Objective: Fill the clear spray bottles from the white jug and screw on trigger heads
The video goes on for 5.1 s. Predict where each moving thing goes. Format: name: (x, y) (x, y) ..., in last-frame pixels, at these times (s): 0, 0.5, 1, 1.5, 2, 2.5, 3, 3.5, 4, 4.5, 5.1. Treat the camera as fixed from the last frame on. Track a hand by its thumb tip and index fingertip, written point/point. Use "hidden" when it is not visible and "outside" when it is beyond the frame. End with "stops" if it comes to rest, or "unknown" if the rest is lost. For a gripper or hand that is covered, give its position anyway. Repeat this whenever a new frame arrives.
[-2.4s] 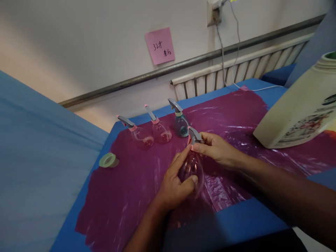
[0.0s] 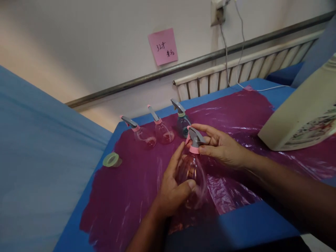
clear pink spray bottle: (191, 180) (193, 176) (192, 174) (193, 163) (206, 122) stops
grey and pink trigger head: (195, 139) (197, 137) (194, 137) (196, 135) (205, 98) (204, 102) stops
left hand: (198, 181)/(185, 143) (198, 179)/(190, 146) (196, 177)/(189, 145) (204, 174)/(180, 143) (190, 165)/(185, 148) (188, 164)/(188, 174) (183, 164)/(180, 179) (176, 160)/(177, 172) (126, 189)/(125, 174) (97, 207)/(94, 197) (106, 207)/(102, 194)
right hand: (196, 151)/(190, 127) (189, 151)/(191, 129) (194, 148)/(192, 127) (193, 148)/(193, 129) (202, 108)/(204, 101) (212, 118)/(213, 108) (202, 162)/(215, 168) (205, 154)/(213, 157) (280, 162)/(273, 157) (305, 170)/(302, 163) (311, 164)/(304, 162)

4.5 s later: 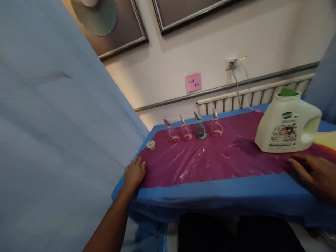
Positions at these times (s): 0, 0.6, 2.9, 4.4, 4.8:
left hand: (143, 164)/(141, 161) (148, 165)/(145, 160) (139, 175)/(143, 171) (139, 172)/(140, 167) (138, 172)/(141, 167)
right hand: (289, 166)/(291, 164) (293, 162)/(294, 164) (296, 163)/(297, 166) (291, 158)/(290, 161) (292, 159)/(291, 161)

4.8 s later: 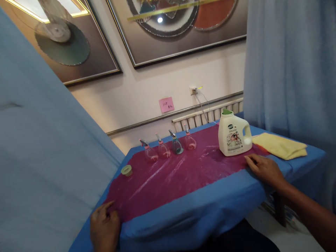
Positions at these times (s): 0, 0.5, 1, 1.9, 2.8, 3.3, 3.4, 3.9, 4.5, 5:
left hand: (111, 210)/(115, 203) (114, 207)/(115, 202) (117, 203)/(117, 204) (114, 205)/(116, 217) (113, 209)/(115, 206) (112, 214)/(116, 205) (112, 212)/(115, 204) (116, 204)/(116, 203) (117, 204)/(117, 216) (109, 207)/(116, 213)

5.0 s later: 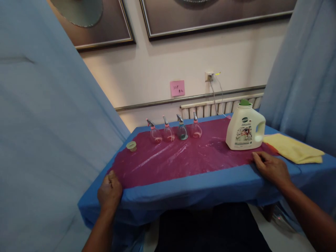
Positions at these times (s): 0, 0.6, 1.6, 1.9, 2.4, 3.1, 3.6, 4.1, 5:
clear pink spray bottle: (196, 131) (196, 131) (196, 131) (196, 131) (196, 131) (196, 131) (196, 130) (185, 139) (186, 143)
grey and pink trigger head: (195, 117) (195, 117) (195, 117) (195, 117) (195, 117) (195, 117) (196, 116) (184, 125) (183, 127)
left hand: (112, 173)/(118, 179) (111, 176)/(115, 171) (118, 181)/(122, 181) (119, 182)/(123, 181) (119, 182)/(123, 181) (145, 154)/(149, 153) (182, 133)/(183, 130) (193, 143)/(186, 132) (192, 147)/(191, 140)

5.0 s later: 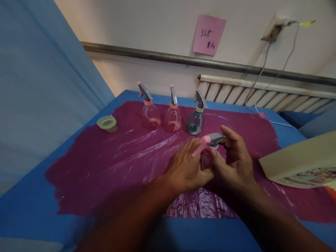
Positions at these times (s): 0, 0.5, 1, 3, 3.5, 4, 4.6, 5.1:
clear pink spray bottle: (206, 160) (207, 159) (209, 159) hidden (214, 152) (208, 151) (201, 148) (202, 150)
grey and pink trigger head: (222, 139) (220, 144) (220, 141) (103, 185) (111, 178) (112, 167) stops
white jug with green spout: (306, 161) (306, 161) (306, 161) (306, 161) (306, 161) (306, 161) (306, 161) (329, 154)
left hand: (211, 164)/(212, 149) (214, 166)/(208, 142) (217, 167)/(209, 139) unknown

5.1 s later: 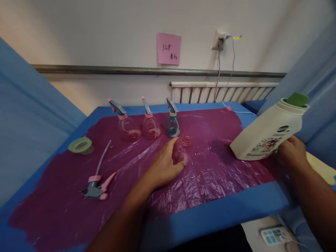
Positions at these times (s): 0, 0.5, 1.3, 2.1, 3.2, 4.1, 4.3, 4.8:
white jug with green spout: (269, 132) (258, 135) (236, 142) (240, 140) (238, 141) stops
left hand: (186, 160)/(179, 138) (188, 163)/(179, 140) (189, 162)/(181, 139) (189, 164)/(183, 140) stops

